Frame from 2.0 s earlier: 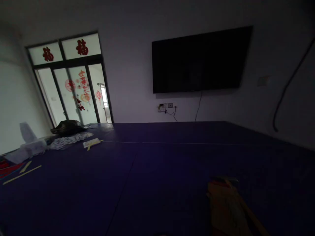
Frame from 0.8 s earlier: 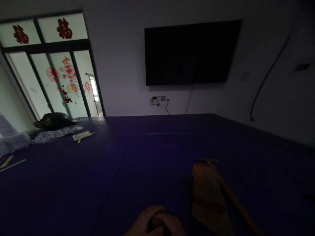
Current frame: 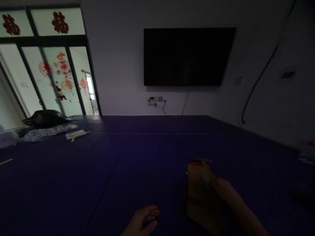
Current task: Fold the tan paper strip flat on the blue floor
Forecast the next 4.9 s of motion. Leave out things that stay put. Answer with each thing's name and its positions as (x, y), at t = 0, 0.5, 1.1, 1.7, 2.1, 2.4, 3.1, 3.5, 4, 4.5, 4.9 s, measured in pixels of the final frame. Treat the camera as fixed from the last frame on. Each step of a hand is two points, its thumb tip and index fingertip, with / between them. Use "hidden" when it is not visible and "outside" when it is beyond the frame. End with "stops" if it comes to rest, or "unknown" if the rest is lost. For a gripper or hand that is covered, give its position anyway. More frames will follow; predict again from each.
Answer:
tan cardboard strip with red bands: (201, 195) (187, 198) (160, 194) (157, 199) (156, 201) (157, 202) (156, 202) (156, 202) (157, 201) (153, 199) (154, 202)
left hand: (155, 225)/(159, 209) (155, 229)/(159, 211) (151, 226)/(160, 215) (146, 202)/(143, 194) (151, 194)/(149, 175) (149, 200)/(153, 192) (150, 191)/(155, 190) (151, 194)/(156, 192) (151, 186)/(156, 187) (148, 180)/(145, 183) (157, 200)/(158, 187)
right hand: (212, 181)/(209, 188) (196, 181)/(193, 187) (186, 180)/(181, 182) (175, 214)/(169, 181) (168, 202)/(166, 181) (169, 199)/(165, 185) (172, 189)/(164, 189) (171, 190)/(164, 190) (177, 177)/(173, 179) (163, 185)/(164, 185) (161, 188)/(163, 189)

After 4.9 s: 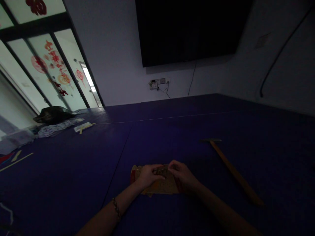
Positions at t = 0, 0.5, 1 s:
left hand: (165, 179)/(165, 168) (161, 167)/(164, 168) (154, 158)/(155, 163)

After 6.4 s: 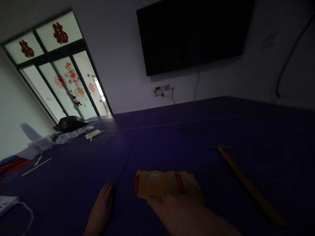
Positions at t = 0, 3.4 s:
wooden-handled hammer: (245, 180) (234, 166)
left hand: (111, 196)/(114, 186) (193, 235)/(198, 217)
right hand: (158, 223)/(152, 206) (224, 159)/(225, 160)

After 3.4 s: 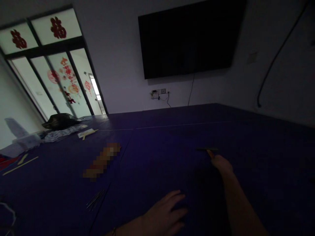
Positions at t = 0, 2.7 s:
right hand: (212, 160)/(213, 161) (161, 158)/(160, 161)

